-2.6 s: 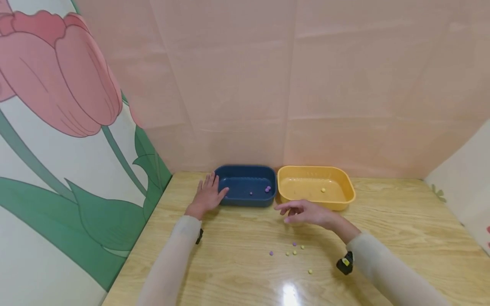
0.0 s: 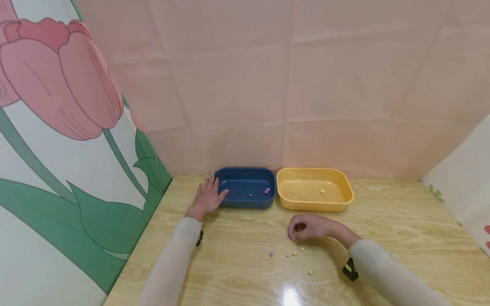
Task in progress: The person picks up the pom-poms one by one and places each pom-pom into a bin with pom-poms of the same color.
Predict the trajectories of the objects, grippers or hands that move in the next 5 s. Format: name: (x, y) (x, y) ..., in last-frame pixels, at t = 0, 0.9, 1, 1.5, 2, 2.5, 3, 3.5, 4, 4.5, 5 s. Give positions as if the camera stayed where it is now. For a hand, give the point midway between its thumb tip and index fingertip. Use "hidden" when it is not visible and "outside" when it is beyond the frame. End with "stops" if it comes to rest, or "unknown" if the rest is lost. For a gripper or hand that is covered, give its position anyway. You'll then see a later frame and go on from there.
purple pom-pom: (293, 241) (283, 219) (281, 217) (276, 208) (270, 198) (266, 189) (260, 182) (259, 179) (259, 178) (255, 184) (255, 184)
right hand: (302, 238) (292, 220) (291, 218) (284, 209) (278, 198) (274, 189) (269, 182) (267, 179) (266, 178) (267, 172) (266, 174)

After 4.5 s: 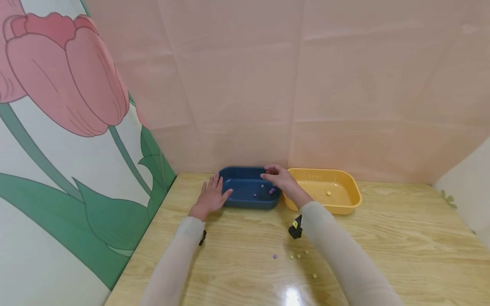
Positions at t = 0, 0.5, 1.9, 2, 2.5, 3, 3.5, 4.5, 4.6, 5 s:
right hand: (273, 172) (271, 175) (277, 218) (277, 221) (279, 233) (282, 246) (283, 255) stops

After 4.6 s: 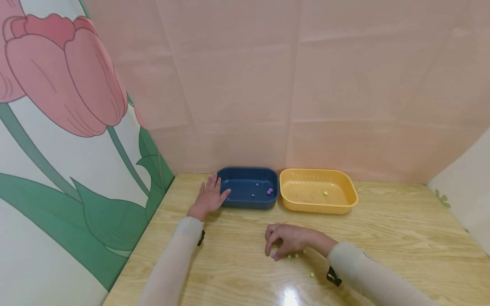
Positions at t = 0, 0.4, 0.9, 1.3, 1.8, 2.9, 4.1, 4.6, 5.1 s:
purple pom-pom: (273, 256) (272, 254) (268, 243) (266, 232) (263, 222) (259, 198) (260, 180) (260, 179) (253, 185)
right hand: (281, 258) (280, 256) (277, 243) (274, 233) (272, 223) (266, 197) (268, 180) (268, 177) (269, 170)

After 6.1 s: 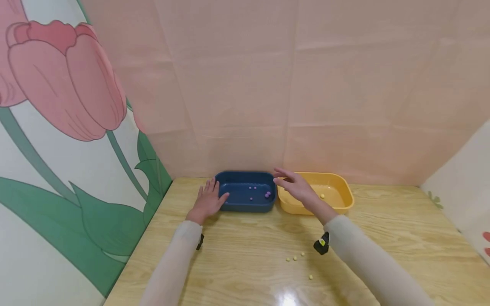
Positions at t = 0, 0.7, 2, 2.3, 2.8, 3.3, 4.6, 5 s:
right hand: (283, 174) (307, 181) (343, 191) stops

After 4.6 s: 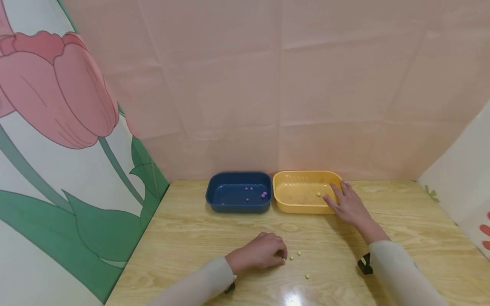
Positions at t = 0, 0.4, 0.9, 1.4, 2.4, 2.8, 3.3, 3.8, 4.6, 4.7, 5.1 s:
yellow pom-pom: (285, 259) (285, 251) (284, 225) (287, 209) (290, 192) hidden hidden hidden hidden hidden hidden
left hand: (293, 263) (293, 253) (294, 227) (297, 211) (299, 193) (297, 187) (298, 194) (300, 206) (304, 227) (304, 230) (304, 239)

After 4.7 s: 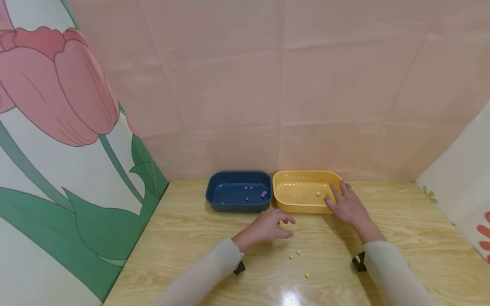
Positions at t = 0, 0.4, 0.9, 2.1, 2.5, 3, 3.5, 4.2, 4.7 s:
yellow pom-pom: (291, 257) (291, 257) (291, 257) (291, 256) (290, 249) (287, 231) (287, 218) (291, 202) (288, 196)
left hand: (304, 229) (304, 238) (305, 251) (302, 260) (299, 252) (297, 234) (297, 220) (300, 204) (298, 197)

